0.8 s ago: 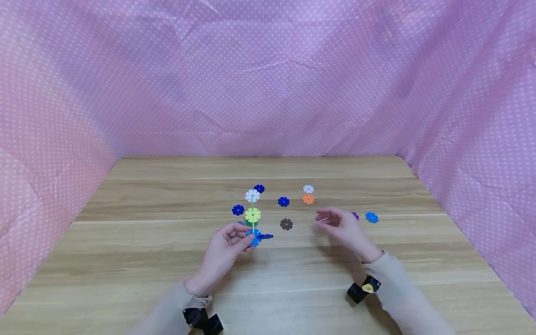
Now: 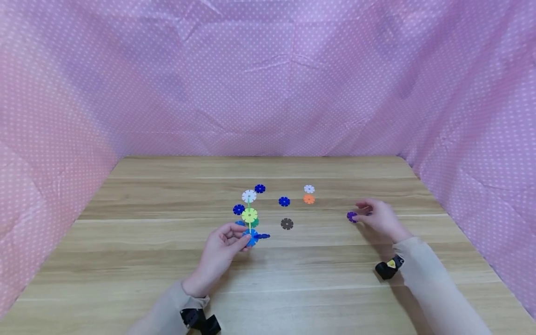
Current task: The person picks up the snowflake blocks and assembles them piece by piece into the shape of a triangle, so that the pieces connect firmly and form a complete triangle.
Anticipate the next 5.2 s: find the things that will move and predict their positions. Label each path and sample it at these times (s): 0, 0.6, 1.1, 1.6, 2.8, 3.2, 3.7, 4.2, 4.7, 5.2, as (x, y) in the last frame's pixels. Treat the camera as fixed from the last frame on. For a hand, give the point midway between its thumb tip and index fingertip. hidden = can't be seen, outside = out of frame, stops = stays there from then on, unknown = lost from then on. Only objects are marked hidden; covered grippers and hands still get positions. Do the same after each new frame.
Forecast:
purple snowflake block: (352, 217) (354, 216) (355, 214) (343, 215) (283, 231) (282, 230) (282, 231) (280, 237) (280, 238) (277, 234)
right hand: (355, 212) (352, 216) (351, 219) (339, 221) (281, 230) (280, 230) (280, 232) (278, 238) stops

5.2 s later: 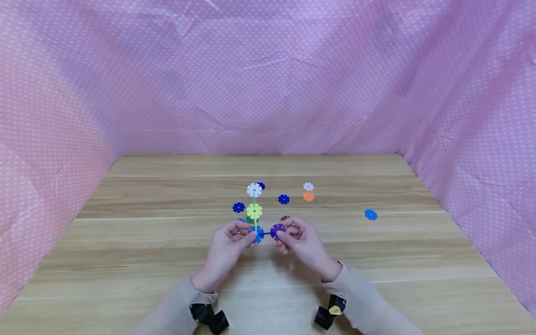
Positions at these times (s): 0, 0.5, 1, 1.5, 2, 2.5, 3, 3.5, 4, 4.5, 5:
white, yellow, green and blue snowflake block assembly: (255, 212) (252, 210) (245, 208) (245, 209) (244, 209) (243, 209) (241, 208) (240, 206) (244, 207) stops
dark blue snowflake block: (266, 234) (263, 232) (259, 230) (256, 232) (256, 231) (255, 231) (254, 229) (253, 227) (256, 229) (254, 228) (252, 229)
purple snowflake block: (278, 232) (274, 231) (266, 230) stops
brown snowflake block: (285, 219) (285, 219) (285, 219) (285, 219) (286, 221) (286, 220) (288, 217) (282, 224) (281, 225) (279, 227) (276, 230)
left hand: (252, 235) (252, 225) (245, 214) (243, 213) (244, 213) (243, 213) (241, 213) (240, 212) (242, 212) (246, 214) (249, 216)
right hand: (275, 234) (271, 232) (273, 227) (288, 215) (282, 220) (280, 225) (283, 225) (279, 227) (278, 230) (276, 231) (274, 234)

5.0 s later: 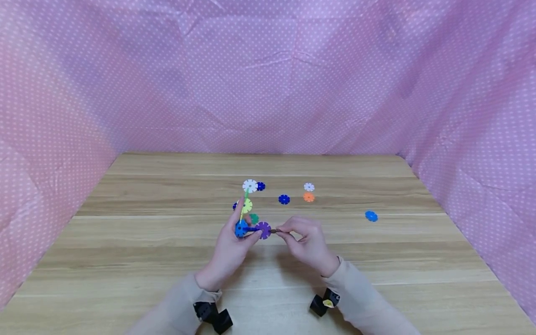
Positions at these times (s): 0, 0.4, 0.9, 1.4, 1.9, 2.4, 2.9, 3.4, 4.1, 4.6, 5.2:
white, yellow, green and blue snowflake block assembly: (246, 207) (248, 208) (243, 206) (242, 205) stops
light blue snowflake block: (371, 216) (371, 216) (371, 216) (371, 216) (371, 216) (371, 216) (371, 214) (363, 217) (322, 227) (294, 230) (288, 230)
left hand: (250, 215) (250, 218) (249, 214) (247, 214) (244, 217) (238, 217) (239, 218) (242, 216) stops
right hand: (274, 235) (271, 236) (271, 237) (283, 233) (327, 214) (363, 206) (366, 215) (357, 221) (320, 229) (292, 230) (286, 230)

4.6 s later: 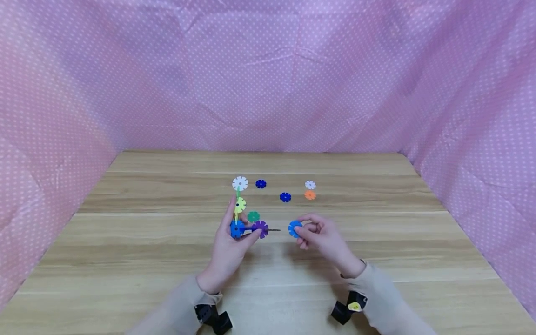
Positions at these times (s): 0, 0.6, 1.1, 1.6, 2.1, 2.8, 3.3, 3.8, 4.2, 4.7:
light blue snowflake block: (296, 229) (290, 229) (288, 230) (287, 233) (283, 234) (278, 232) stops
right hand: (293, 229) (287, 229) (283, 230) (280, 232) (275, 233) (300, 208) (313, 195) (311, 193) (309, 195) (308, 197)

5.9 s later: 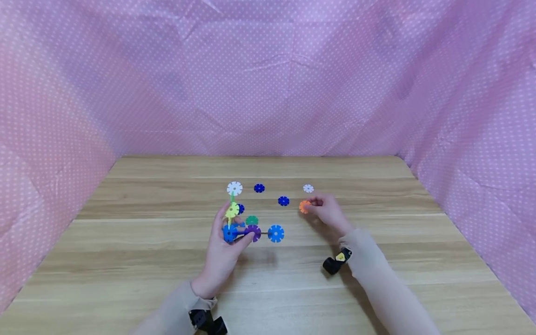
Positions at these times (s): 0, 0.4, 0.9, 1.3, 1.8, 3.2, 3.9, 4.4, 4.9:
white, yellow, green and blue snowflake block assembly: (232, 211) (233, 210) (232, 209) (233, 212) (238, 214) (240, 215) (241, 230) (249, 246) (251, 248)
dark blue snowflake block: (240, 233) (242, 232) (240, 231) (242, 234) (246, 236) (250, 237) (253, 250) (263, 264) (266, 267)
purple snowflake block: (253, 234) (254, 232) (253, 231) (255, 233) (259, 236) (262, 237) (264, 249) (273, 262) (275, 265)
brown snowflake block: (265, 234) (265, 232) (264, 230) (266, 233) (270, 236) (273, 237) (275, 247) (283, 259) (286, 262)
light blue snowflake block: (276, 234) (277, 232) (276, 230) (278, 232) (282, 235) (285, 236) (286, 246) (293, 256) (295, 260)
orange snowflake block: (304, 207) (296, 216) (294, 227) (294, 232) (298, 235) (300, 237) (301, 245) (305, 254) (307, 258)
left hand: (238, 218) (239, 218) (238, 217) (239, 219) (244, 223) (245, 223) (226, 212) (241, 228) (243, 228)
right hand: (302, 208) (295, 220) (291, 230) (291, 237) (294, 240) (294, 243) (297, 251) (302, 260) (306, 262)

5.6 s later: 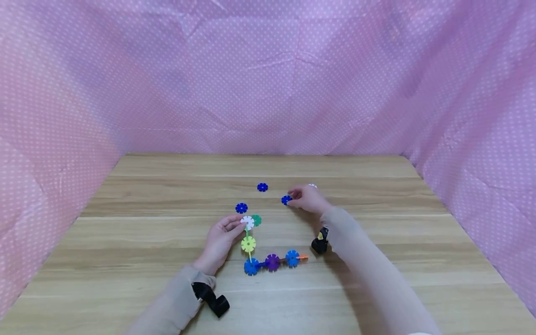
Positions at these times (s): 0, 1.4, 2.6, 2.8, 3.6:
white, yellow, green and blue snowflake block assembly: (249, 245) (252, 245) (263, 248) stops
dark blue snowflake block: (262, 264) (265, 266) (278, 270) (277, 272) (277, 275)
purple snowflake block: (272, 262) (275, 264) (288, 267) (288, 269) (288, 273)
brown snowflake block: (282, 261) (286, 262) (298, 265) (299, 267) (299, 272)
light blue snowflake block: (292, 258) (295, 261) (308, 263) (309, 265) (309, 270)
orange snowflake block: (302, 258) (306, 261) (318, 261) (319, 263) (318, 269)
dark blue snowflake block: (286, 200) (281, 211) (273, 222) stops
left hand: (242, 223) (246, 224) (254, 223) (256, 225) (257, 227)
right hand: (286, 200) (279, 216) (272, 226) stops

